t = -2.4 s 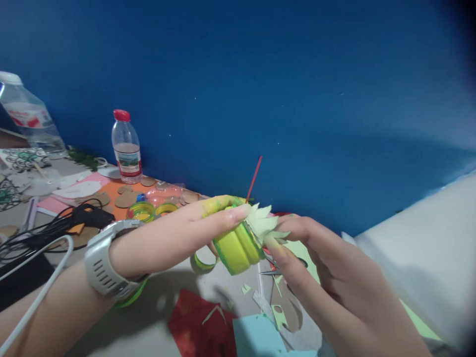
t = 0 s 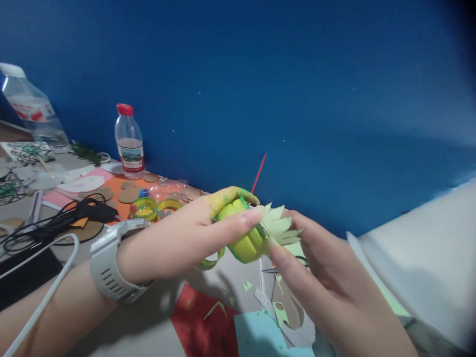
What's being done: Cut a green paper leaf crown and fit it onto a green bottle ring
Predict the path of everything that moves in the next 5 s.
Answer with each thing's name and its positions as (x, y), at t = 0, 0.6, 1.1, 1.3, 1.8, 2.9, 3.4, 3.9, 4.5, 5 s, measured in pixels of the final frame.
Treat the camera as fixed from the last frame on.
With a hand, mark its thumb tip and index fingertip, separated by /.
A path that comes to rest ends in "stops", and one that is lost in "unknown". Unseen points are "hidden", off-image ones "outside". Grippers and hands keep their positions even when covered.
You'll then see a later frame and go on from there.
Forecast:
yellow-green plastic bottle ring: (244, 234) (244, 231) (246, 233) (246, 236) (245, 239) (248, 230) (249, 228) (246, 223) (248, 237) (249, 241)
pale green paper leaf crown: (278, 227) (281, 228) (276, 222) (276, 221) (278, 222) (274, 212) (275, 214) (279, 224) (277, 275) (277, 278)
left hand: (253, 213)/(264, 222) (256, 215)/(266, 218) (257, 204)/(267, 216) (260, 200)/(272, 212) (266, 198)/(276, 219) (256, 195)/(267, 211) (254, 196)/(265, 215) (255, 210)/(257, 193) (255, 264)/(273, 192) (254, 252)/(269, 192)
right hand: (264, 244)/(256, 221) (267, 239)/(261, 237) (274, 249)/(265, 234) (273, 251)/(264, 246) (272, 247)/(263, 245) (280, 242)/(263, 231) (277, 236)/(266, 222) (307, 221)/(284, 216) (285, 262)/(281, 280) (274, 264)/(275, 285)

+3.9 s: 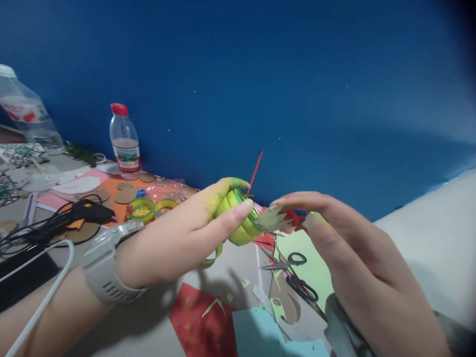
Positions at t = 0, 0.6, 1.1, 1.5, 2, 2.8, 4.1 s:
yellow-green plastic bottle ring: (239, 219) (242, 233) (242, 237) (241, 237) (239, 239) (237, 238) (234, 240)
pale green paper leaf crown: (271, 219) (270, 270) (270, 273) (269, 275) (270, 278) (269, 272) (269, 258)
left hand: (248, 206)/(251, 189) (249, 259)/(266, 188) (247, 248)/(263, 188) (251, 240)/(260, 185) (247, 235)/(255, 187) (251, 225)/(252, 192) (250, 212)/(245, 209)
right hand: (299, 215)/(277, 211) (278, 257)/(274, 275) (267, 259)/(268, 279) (269, 260)/(266, 277) (271, 259)/(263, 277) (277, 254)/(260, 259) (279, 243)/(256, 235)

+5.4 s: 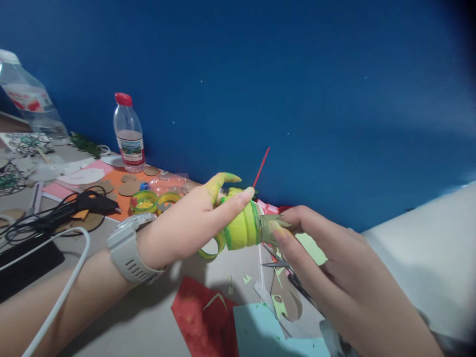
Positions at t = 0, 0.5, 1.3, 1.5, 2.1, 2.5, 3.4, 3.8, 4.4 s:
yellow-green plastic bottle ring: (242, 223) (242, 223) (246, 203) (256, 206) (256, 225) (257, 229) (257, 226) (256, 225) (262, 229)
pale green paper leaf crown: (272, 228) (272, 229) (262, 178) (271, 178) (278, 204) (284, 212) (287, 213) (287, 211) (280, 210)
left hand: (252, 195)/(249, 186) (249, 197)/(249, 185) (236, 170)/(267, 184) (238, 174)/(275, 188) (249, 188)/(266, 188) (254, 197)/(256, 191) (254, 194)/(267, 198) (253, 192)/(268, 193) (264, 197)/(281, 192)
right hand: (274, 228)/(280, 246) (276, 225)/(284, 246) (250, 239)/(272, 185) (256, 228)/(272, 185) (290, 210)/(282, 201) (298, 203)/(300, 221) (298, 210)/(307, 225) (298, 209)/(307, 225) (291, 209)/(299, 223)

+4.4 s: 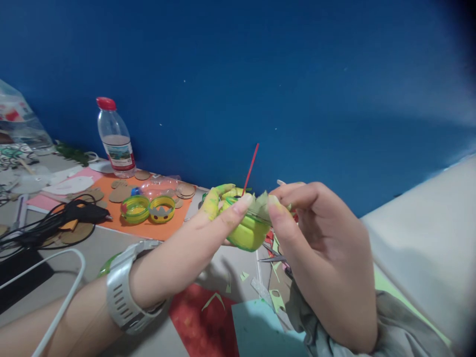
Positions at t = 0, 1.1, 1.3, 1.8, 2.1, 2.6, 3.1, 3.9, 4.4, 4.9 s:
pale green paper leaf crown: (261, 206) (255, 199) (255, 200) (255, 199) (255, 198) (263, 205) (259, 199) (262, 203) (268, 209) (272, 214)
left hand: (245, 195)/(263, 189) (238, 190)/(249, 189) (236, 191)/(249, 191) (233, 191)/(258, 202) (233, 192)/(261, 197) (236, 195)/(259, 193) (231, 194)/(252, 196) (236, 194)/(257, 191) (234, 197)/(235, 178) (242, 192)/(240, 178)
right hand: (271, 204)/(279, 218) (270, 205)/(270, 214) (270, 205)/(270, 216) (271, 207)/(269, 214) (269, 206)/(269, 214) (255, 210)/(255, 211) (262, 209)/(256, 213) (257, 210)/(256, 211) (251, 214)/(257, 211) (278, 210)/(272, 185)

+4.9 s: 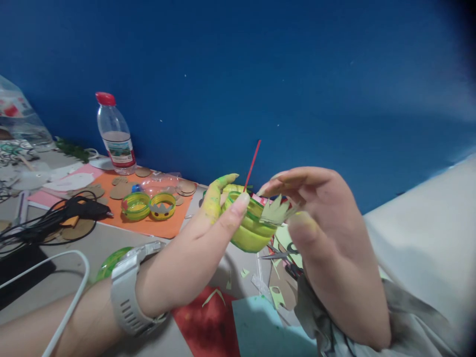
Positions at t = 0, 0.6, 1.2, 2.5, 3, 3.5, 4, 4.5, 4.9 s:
yellow-green plastic bottle ring: (249, 224) (247, 224) (242, 215) hidden (243, 223) (245, 222) (237, 207) (246, 201) (246, 201)
pale green paper leaf crown: (276, 212) (279, 210) (275, 212) (264, 202) (267, 197) (262, 193) (245, 177) (252, 169) (250, 170)
left hand: (245, 189)/(243, 175) (245, 193)/(242, 176) (248, 197)/(236, 167) unknown
right hand: (285, 208)/(278, 182) (260, 210)/(264, 188) (268, 212)/(263, 200) (273, 205)/(262, 207) (264, 209)/(260, 214) (269, 204)/(263, 215) (246, 234)/(253, 188) (252, 206)/(245, 180) (261, 218)/(262, 190)

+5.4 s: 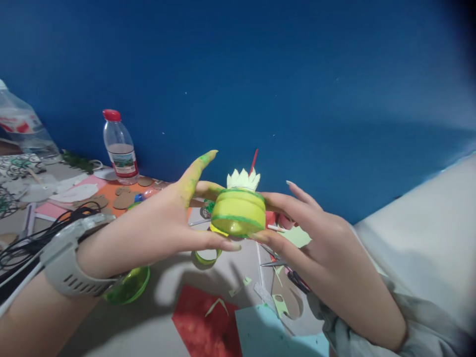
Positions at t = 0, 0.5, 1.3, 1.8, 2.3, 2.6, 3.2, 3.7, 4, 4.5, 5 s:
yellow-green plastic bottle ring: (239, 212) (246, 216) (236, 226) (239, 226) (237, 220) (236, 220) (233, 210) (236, 204) (244, 209) (249, 227) (243, 220)
pale green paper leaf crown: (243, 180) (250, 182) (248, 193) (252, 192) (247, 188) (245, 188) (245, 183) (248, 173) (250, 172) (242, 191) (243, 195)
left hand: (219, 235)/(213, 150) (225, 222)/(224, 153) (220, 230)/(224, 164) (228, 226)/(227, 163) (228, 219)/(227, 163) (226, 221)/(223, 164) (227, 204)/(209, 152) (234, 199)/(214, 157) (234, 216)/(216, 150) (231, 236)/(232, 169) (242, 228)/(229, 169)
right hand: (255, 227)/(253, 201) (256, 230)/(256, 201) (257, 253)/(254, 208) (255, 251)/(248, 227) (265, 245)/(251, 204) (269, 228)/(250, 207) (258, 223)/(252, 201) (275, 229)/(265, 202) (255, 233)/(259, 210) (272, 226)/(262, 203) (253, 258)/(259, 187)

